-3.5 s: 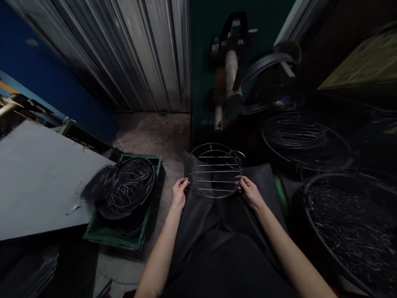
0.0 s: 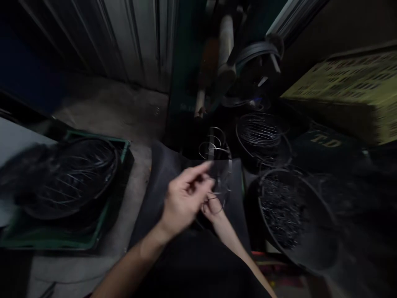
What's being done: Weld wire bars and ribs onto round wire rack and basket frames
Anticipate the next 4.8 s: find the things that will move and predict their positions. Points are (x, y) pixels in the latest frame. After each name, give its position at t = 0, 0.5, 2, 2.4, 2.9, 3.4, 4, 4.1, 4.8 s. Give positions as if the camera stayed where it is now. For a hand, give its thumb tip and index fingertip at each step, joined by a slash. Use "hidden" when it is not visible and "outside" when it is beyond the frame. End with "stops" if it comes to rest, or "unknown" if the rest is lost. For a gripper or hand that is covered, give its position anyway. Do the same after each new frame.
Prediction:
round wire rack: (217, 178) (201, 169) (203, 174) (202, 174) (201, 178) (200, 176) (199, 179) (200, 178) (202, 189)
left hand: (214, 185)/(214, 168) (177, 184)/(171, 174) (211, 196)/(212, 179) (209, 195)/(210, 179) (207, 199)/(210, 184) (198, 204)/(205, 191) (161, 188)/(157, 177) (158, 177)/(154, 165) (208, 166)/(211, 150)

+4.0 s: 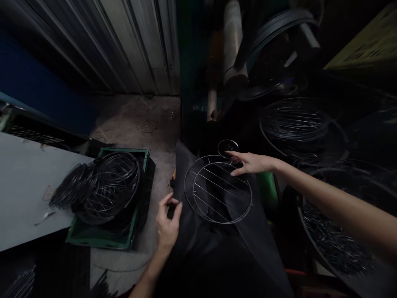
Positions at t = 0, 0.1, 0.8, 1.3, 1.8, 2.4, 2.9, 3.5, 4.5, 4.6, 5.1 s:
round wire rack: (218, 190) (219, 189) (221, 208) (225, 222) (229, 218) (228, 226) (216, 210) (217, 178) (216, 169) (215, 167) (213, 172)
left hand: (178, 204)/(173, 193) (173, 194)/(168, 182) (225, 182)/(227, 163) (226, 190)/(237, 174) (226, 193)/(223, 194) (213, 205)/(211, 211) (211, 185)/(212, 189) (223, 160)/(221, 158) (213, 150)/(213, 152) (214, 149)/(214, 151) (217, 151)/(220, 151)
right hand: (232, 171)/(225, 151) (234, 171)/(227, 148) (231, 187)/(228, 155) (237, 202)/(239, 188) (240, 185)/(230, 181) (239, 199)/(226, 193) (229, 180)/(221, 179) (226, 146)/(219, 142) (222, 138)/(217, 137) (220, 139)/(217, 138) (225, 149)/(221, 137)

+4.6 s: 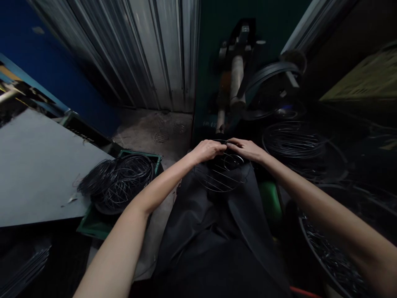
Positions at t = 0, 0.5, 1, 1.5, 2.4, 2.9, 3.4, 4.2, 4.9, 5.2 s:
round wire rack: (222, 167) (220, 171) (243, 165) (237, 178) (224, 186) (222, 187) (225, 187) (224, 186) (223, 184) (225, 187)
left hand: (222, 152)/(222, 154) (224, 153)/(227, 154) (201, 190)/(199, 186) (202, 177)/(208, 177) (197, 181)/(196, 177) stops
right hand: (228, 145)/(225, 145) (231, 152)/(228, 145) (272, 167)/(272, 169) (276, 184)/(269, 185) (252, 200)/(248, 201) (249, 202)/(245, 203) (264, 186)/(263, 185) (222, 160)/(227, 161) (239, 157)/(241, 157) (260, 202)/(262, 206)

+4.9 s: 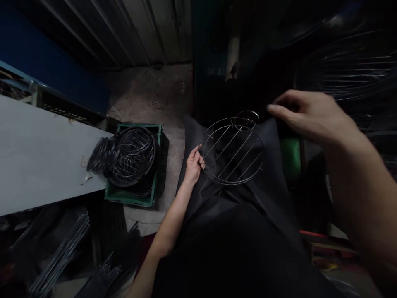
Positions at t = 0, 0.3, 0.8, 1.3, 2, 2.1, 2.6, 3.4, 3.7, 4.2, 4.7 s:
round wire rack: (233, 151) (236, 153) (235, 154) (236, 154) (236, 154) (236, 155) (241, 157) stops
left hand: (201, 153)/(201, 147) (201, 152)/(202, 147) (202, 152)/(201, 147) (202, 151)/(202, 146) (202, 153)/(202, 147) (200, 152)/(203, 149) (209, 165)/(204, 152) (210, 166)/(205, 152) (210, 166)/(205, 151) (202, 158)/(205, 151) (200, 154)/(205, 150)
right hand: (256, 112)/(260, 112) (281, 166)/(282, 170) (273, 172)/(271, 173) (276, 168)/(271, 168) (265, 160)/(261, 165) (266, 161)/(263, 166) (268, 163)/(268, 167) (267, 164)/(268, 169) (266, 163)/(266, 169) (269, 162)/(267, 168) (268, 161)/(267, 169)

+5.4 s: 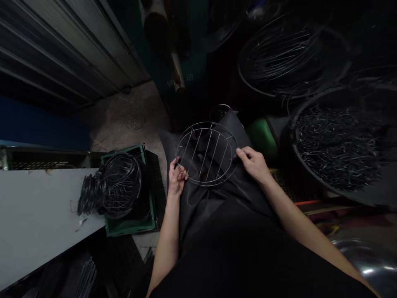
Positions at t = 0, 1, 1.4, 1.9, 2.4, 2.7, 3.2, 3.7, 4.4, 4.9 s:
round wire rack: (207, 154) (208, 139) (218, 165) (211, 168) (210, 168) (212, 166) (212, 167) (210, 164) (211, 157) (212, 159)
left hand: (177, 166)/(178, 158) (171, 156)/(170, 152) (183, 174)/(185, 170) (178, 176)/(181, 173) (170, 165)/(172, 161) (183, 167)/(184, 165) (183, 168)/(183, 167) (189, 166)/(184, 162) (185, 160)/(182, 158) (191, 136)/(193, 123)
right hand: (238, 149)/(238, 158) (241, 141)/(240, 141) (272, 144)/(274, 142) (267, 147)/(268, 145) (267, 143)/(267, 141) (261, 137)/(259, 136) (247, 143)/(245, 141) outside (333, 218)/(342, 225) unknown

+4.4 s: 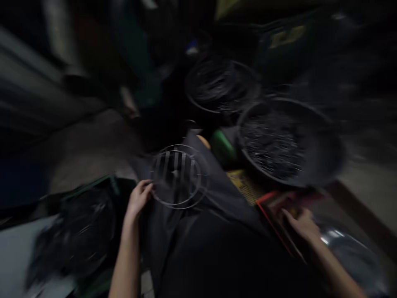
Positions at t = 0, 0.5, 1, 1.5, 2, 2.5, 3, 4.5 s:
round wire rack: (179, 176) (179, 179) (147, 170) (158, 162) (155, 162) (149, 163) (147, 163) (149, 157)
yellow-handled pliers: hidden hidden (228, 172) (195, 175) (196, 174) (197, 173) (192, 172) (197, 156)
left hand: (153, 186)/(150, 185) (154, 162)/(156, 148) (133, 169)/(122, 136) (152, 176)/(137, 150) (153, 176)/(135, 154) (151, 174)/(131, 153) (151, 174)/(130, 152) (151, 164)/(125, 138)

